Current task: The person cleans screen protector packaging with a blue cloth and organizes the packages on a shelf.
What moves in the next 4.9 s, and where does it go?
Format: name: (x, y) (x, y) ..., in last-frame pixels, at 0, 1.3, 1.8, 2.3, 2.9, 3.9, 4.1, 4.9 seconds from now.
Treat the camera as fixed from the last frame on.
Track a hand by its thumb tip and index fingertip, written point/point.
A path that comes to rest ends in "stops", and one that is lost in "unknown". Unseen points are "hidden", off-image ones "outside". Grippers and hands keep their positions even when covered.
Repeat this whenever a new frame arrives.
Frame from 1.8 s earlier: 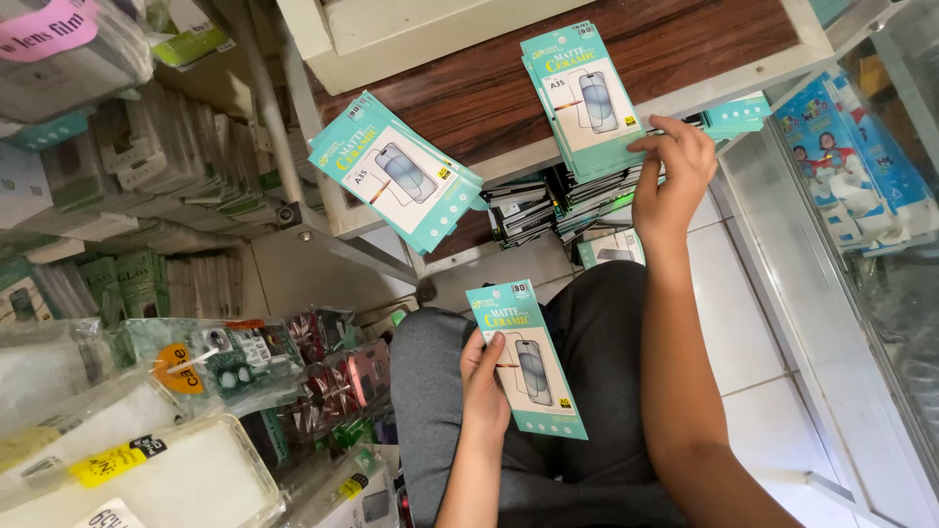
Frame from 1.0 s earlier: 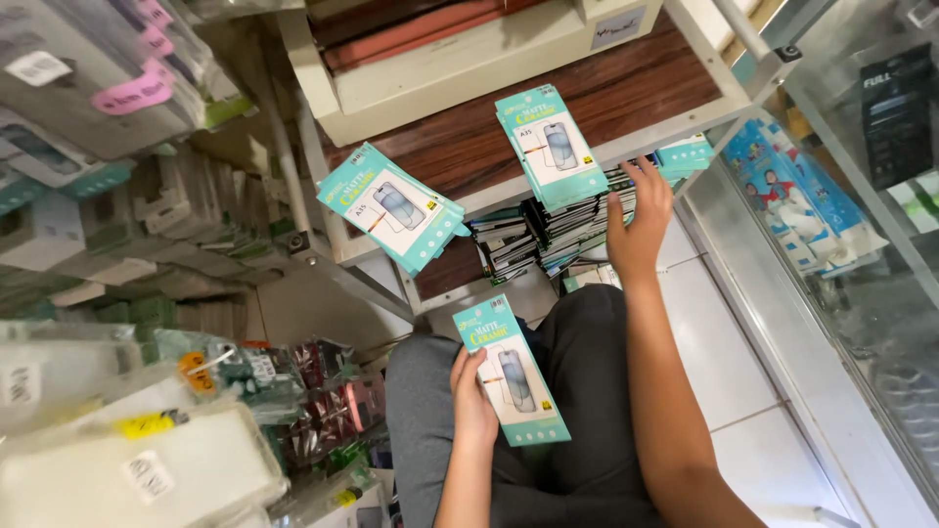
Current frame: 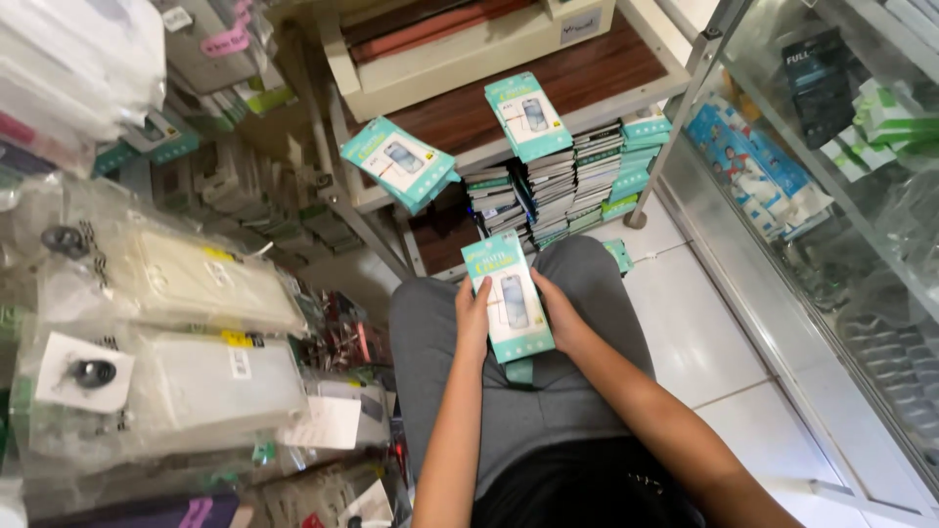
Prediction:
teal screen protector package: (508, 296) (509, 225) (460, 169) (515, 200) (501, 226) (496, 179) (488, 171) (522, 147)
dark blue cloth: hidden (540, 270) (503, 259) (523, 185) (509, 170) (503, 173) (520, 162) (505, 200)
left hand: (488, 277)/(489, 267) (472, 256)/(532, 200) (407, 199)/(493, 133) (468, 209)/(519, 186) (458, 218)/(504, 188) (443, 191)/(490, 156) (431, 186)/(492, 144) (483, 190)/(520, 162)
right hand: (533, 270)/(506, 279) (515, 291)/(543, 247) (488, 300)/(476, 256) (505, 188)/(515, 136) (492, 173)/(502, 117) (483, 161)/(480, 120) (500, 149)/(495, 120) (487, 196)/(483, 162)

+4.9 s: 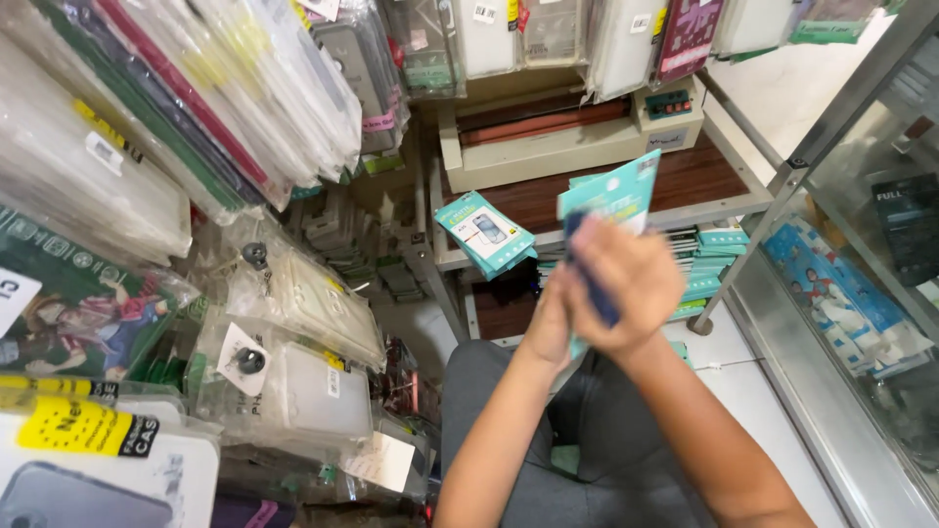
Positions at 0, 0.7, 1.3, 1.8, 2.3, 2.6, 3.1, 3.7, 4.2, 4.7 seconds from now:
teal screen protector package: (602, 235) (545, 232) (575, 291) (580, 293) (578, 283) (576, 300) (599, 269) (600, 191) (604, 199) (603, 201)
dark blue cloth: (590, 270) (551, 317) (644, 303) (619, 290) (574, 343) (601, 307) (630, 346) (606, 305) (592, 309) (589, 309)
left hand: (563, 264)/(597, 248) (514, 252)/(569, 210) (564, 308)/(567, 279) (536, 316)/(596, 279) (552, 319)/(593, 277) (580, 300)/(569, 258) (585, 320)/(585, 312) (593, 234)/(591, 239) (592, 233)/(592, 238) (592, 232)/(588, 222)
right hand: (574, 265)/(579, 238) (543, 314)/(555, 275) (623, 297)/(645, 270) (588, 291)/(597, 268) (565, 329)/(575, 309) (585, 311)/(597, 280) (630, 316)/(640, 298) (605, 292)/(613, 283) (587, 291)/(590, 283) (583, 289)/(586, 282)

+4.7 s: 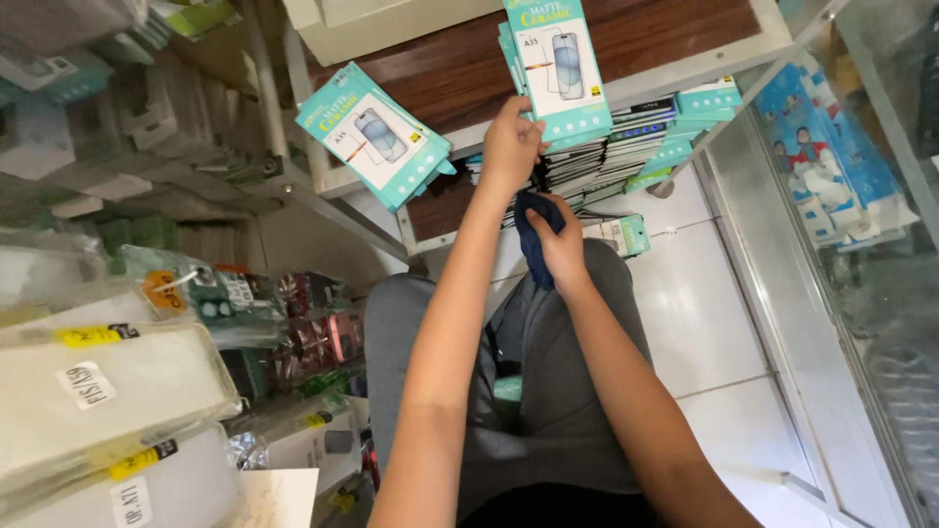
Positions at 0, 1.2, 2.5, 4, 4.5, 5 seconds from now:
teal screen protector package: (558, 66) (560, 118) stops
teal screen protector package: (373, 136) (364, 119) (465, 281) (520, 348) (518, 366) (631, 429)
dark blue cloth: (537, 235) (535, 230) (459, 406) (563, 423) (571, 374) (561, 397)
left hand: (542, 120)/(535, 102) (419, 95)/(345, 65) (412, 312)/(495, 228) (477, 436)/(510, 300) (523, 425)/(483, 292) outside/(592, 418)
right hand: (529, 209)/(533, 195) (527, 207)/(530, 193) (464, 393)/(462, 364) (532, 411)/(561, 382) (545, 387)/(549, 317) (665, 483)/(576, 354)

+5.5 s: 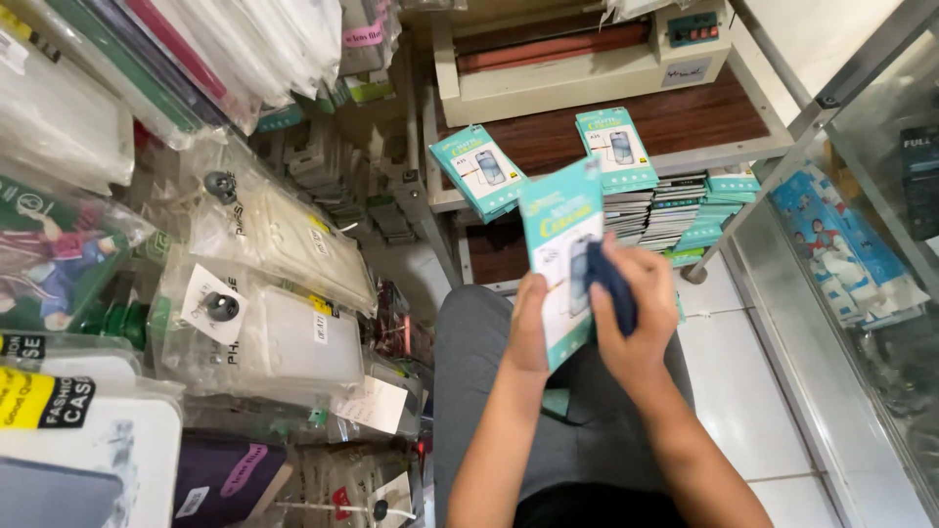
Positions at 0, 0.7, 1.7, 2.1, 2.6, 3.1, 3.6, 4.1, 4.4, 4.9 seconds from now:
teal screen protector package: (566, 264) (563, 210) (599, 210) (579, 209) (547, 221) (576, 232) (597, 243) (576, 244) (569, 241) (631, 283)
dark blue cloth: (612, 286) (590, 249) (607, 240) (563, 264) (576, 229) (581, 249) (615, 223) (599, 255) (624, 238) (602, 247)
left hand: (547, 277)/(579, 248) (516, 217)/(581, 193) (549, 224)/(599, 211) (524, 218)/(586, 203) (505, 228)/(561, 205) (544, 242)/(579, 220) (579, 266)/(587, 228) (571, 285)/(579, 223) (570, 267)/(575, 234) (604, 276)/(620, 265)
right hand: (586, 290)/(598, 254) (577, 275)/(581, 218) (594, 232)/(616, 193) (561, 251)/(572, 213) (554, 239)/(560, 201) (583, 231)/(595, 196) (598, 222)/(613, 182) (580, 257)/(589, 218) (609, 238)/(626, 198) (673, 224)/(645, 213)

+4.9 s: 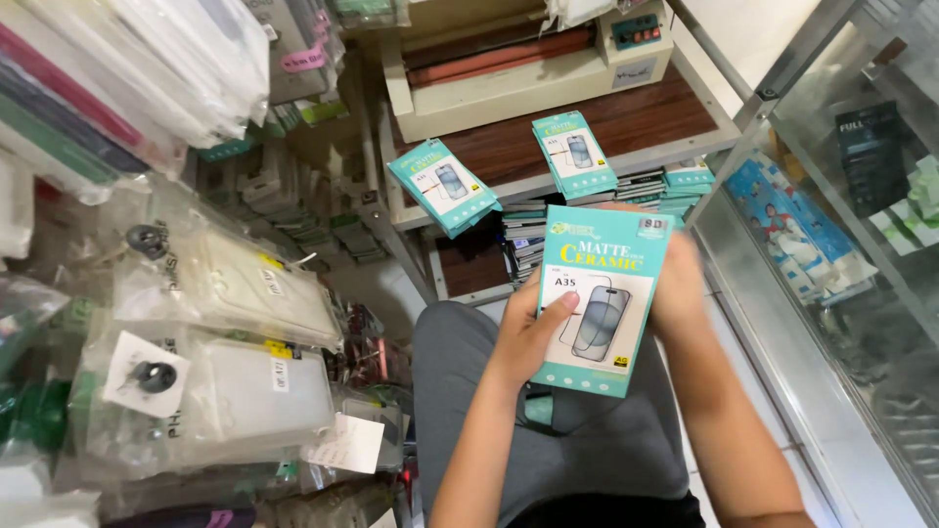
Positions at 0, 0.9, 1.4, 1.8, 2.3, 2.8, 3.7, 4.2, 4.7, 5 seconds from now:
teal screen protector package: (599, 301) (570, 288) (565, 299) (569, 338) (564, 338) (572, 351) (569, 350) (569, 347) (560, 335) (558, 336)
dark blue cloth: (567, 269) (535, 282) (528, 295) (544, 295) (533, 304) (536, 314) (525, 313) (523, 308) stops
left hand: (572, 295)/(587, 282) (559, 319)/(550, 307) (549, 333)/(536, 324) (553, 346)/(553, 330) (546, 341)/(546, 327) (547, 357)/(550, 342) (541, 357)/(550, 346) (541, 349)/(550, 339) (540, 342)/(543, 328) (541, 344)/(543, 327)
right hand: (636, 238)/(608, 227) (599, 254)/(600, 243) (582, 266)/(581, 252) (603, 299)/(593, 288) (616, 301)/(599, 285) (636, 323)/(620, 304) (622, 317)/(601, 297) (591, 297)/(595, 292) (598, 283)/(582, 276) (605, 298)/(586, 284)

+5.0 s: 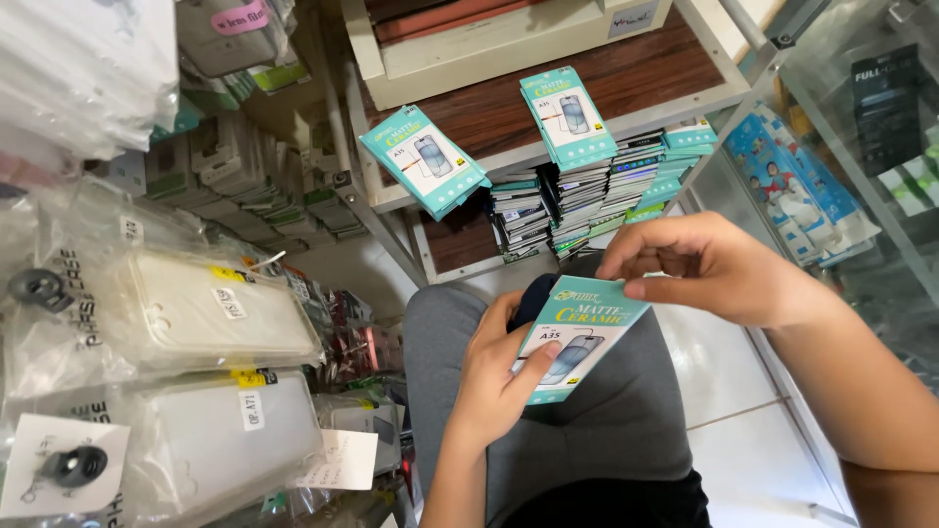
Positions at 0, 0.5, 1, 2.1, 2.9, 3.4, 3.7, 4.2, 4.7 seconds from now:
teal screen protector package: (575, 339) (585, 356) (598, 367) (586, 371) (586, 404) (586, 405) (590, 406) (571, 357) (535, 299)
dark blue cloth: (533, 301) (539, 314) (548, 318) hidden (565, 355) hidden hidden hidden hidden
left hand: (556, 348)/(557, 326) (562, 363)/(567, 339) (573, 372)/(580, 351) (565, 372)/(568, 362) (564, 405)/(574, 391) (566, 402)/(579, 389) (570, 406)/(581, 390) (552, 348)/(562, 342) (520, 289)/(530, 282)
right hand: (629, 295)/(607, 280) (635, 310)/(643, 289) (660, 320)/(637, 311) (649, 328)/(647, 324) (663, 372)/(664, 361) (660, 370)/(662, 362) (670, 373)/(671, 366) (630, 252)/(626, 249) (592, 145)/(584, 145)

